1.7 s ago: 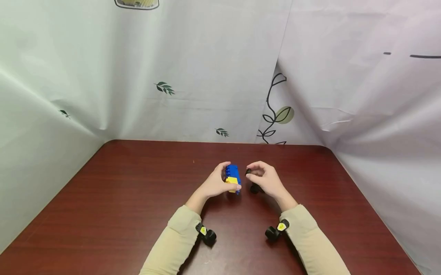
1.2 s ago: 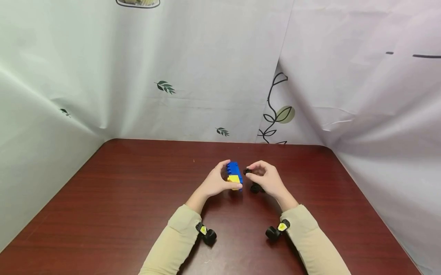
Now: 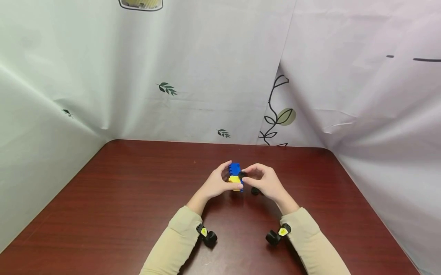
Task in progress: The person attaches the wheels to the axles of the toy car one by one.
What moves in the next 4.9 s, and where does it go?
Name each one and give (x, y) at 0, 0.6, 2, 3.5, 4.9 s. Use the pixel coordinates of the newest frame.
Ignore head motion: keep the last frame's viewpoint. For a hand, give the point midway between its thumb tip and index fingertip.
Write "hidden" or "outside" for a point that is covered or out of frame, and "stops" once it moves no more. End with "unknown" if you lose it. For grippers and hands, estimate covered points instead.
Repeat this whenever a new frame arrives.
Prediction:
right hand: (241, 177) (240, 176) (242, 168) (240, 169) (252, 173)

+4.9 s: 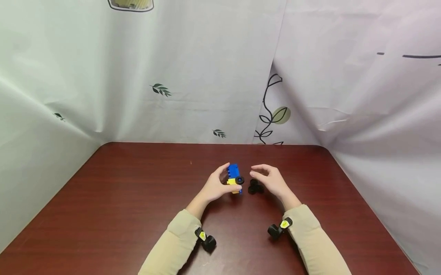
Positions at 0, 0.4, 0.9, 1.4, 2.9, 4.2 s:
blue and yellow toy car body: (234, 178) (234, 179) (236, 186) stops
small black toy wheel: (240, 180) (240, 181) (243, 190) stops
small black toy wheel: (254, 183) (254, 183) (254, 182) (255, 180) (255, 179) (254, 169)
left hand: (232, 175) (232, 176) (235, 183) stops
right hand: (248, 172) (252, 177) (252, 181) (252, 180) (251, 180) (250, 169)

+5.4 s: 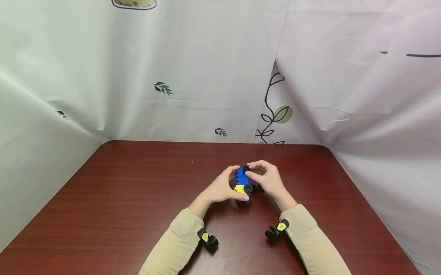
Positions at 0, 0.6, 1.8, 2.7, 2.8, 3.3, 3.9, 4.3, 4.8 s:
blue and yellow toy car body: (243, 183) (245, 185) (247, 181) (247, 179) (247, 179) (246, 178) (247, 176) (245, 173) (243, 172)
left hand: (241, 182) (245, 183) (246, 180) (247, 179) (247, 178) (246, 177) (246, 178) (245, 174) (237, 166)
right hand: (245, 172) (246, 166) (247, 163) (248, 163) (248, 163) (250, 158) (247, 164) (248, 165) (245, 167)

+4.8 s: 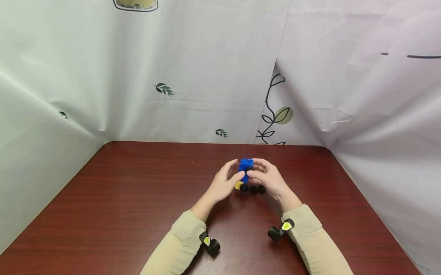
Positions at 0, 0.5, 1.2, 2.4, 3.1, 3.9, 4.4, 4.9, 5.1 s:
blue and yellow toy car body: (244, 173) (241, 173) (240, 171) (239, 173) (238, 178) (240, 185) stops
small black toy wheel: (254, 190) (254, 190) (254, 190) (254, 190) (254, 190) (254, 190) (253, 188) (254, 183) (254, 180)
left hand: (238, 167) (234, 167) (233, 167) (234, 169) (236, 177) (237, 181) stops
right hand: (246, 168) (242, 170) (243, 167) (241, 173) (245, 178) (248, 190) (249, 191) (249, 184) (249, 182)

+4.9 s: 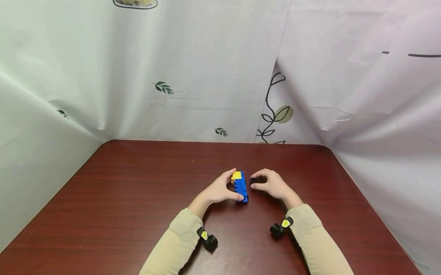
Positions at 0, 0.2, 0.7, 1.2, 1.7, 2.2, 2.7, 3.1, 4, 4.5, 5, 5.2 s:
blue and yellow toy car body: (240, 186) (241, 185) (241, 185) (242, 184) (244, 184) (245, 183) (245, 183) (246, 183) stops
small black toy wheel: (254, 182) (254, 179) (254, 175) (254, 172) (255, 169) (255, 166) (252, 167) stops
left hand: (237, 183) (237, 183) (238, 182) (239, 182) (240, 181) (242, 181) (243, 180) (243, 180) (247, 180) stops
right hand: (249, 183) (249, 181) (250, 177) (250, 173) (251, 170) (251, 167) (251, 170) (248, 168) (248, 164) (251, 165) stops

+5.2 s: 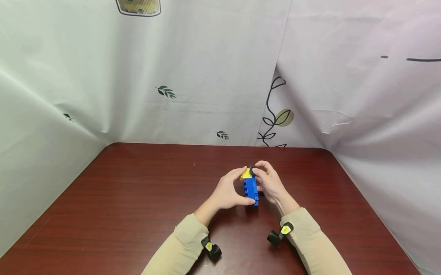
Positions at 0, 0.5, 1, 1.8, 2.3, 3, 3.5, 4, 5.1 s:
blue and yellow toy car body: (250, 186) (250, 186) (249, 185) (242, 186) (242, 186) (242, 186) (242, 186) (241, 184) (240, 180)
small black toy wheel: (253, 172) (252, 173) (251, 172) (245, 174) (245, 174) (245, 174) (244, 174) (243, 172) (241, 168)
small black toy wheel: (261, 193) (261, 193) (261, 193) (261, 193) (261, 193) (263, 190) (262, 185) (259, 178) (254, 173)
left hand: (249, 185) (249, 185) (247, 184) (240, 183) (239, 184) unknown
right hand: (253, 169) (252, 169) (251, 166) (253, 177) (257, 186) (258, 192) (258, 187) (254, 179) (249, 176)

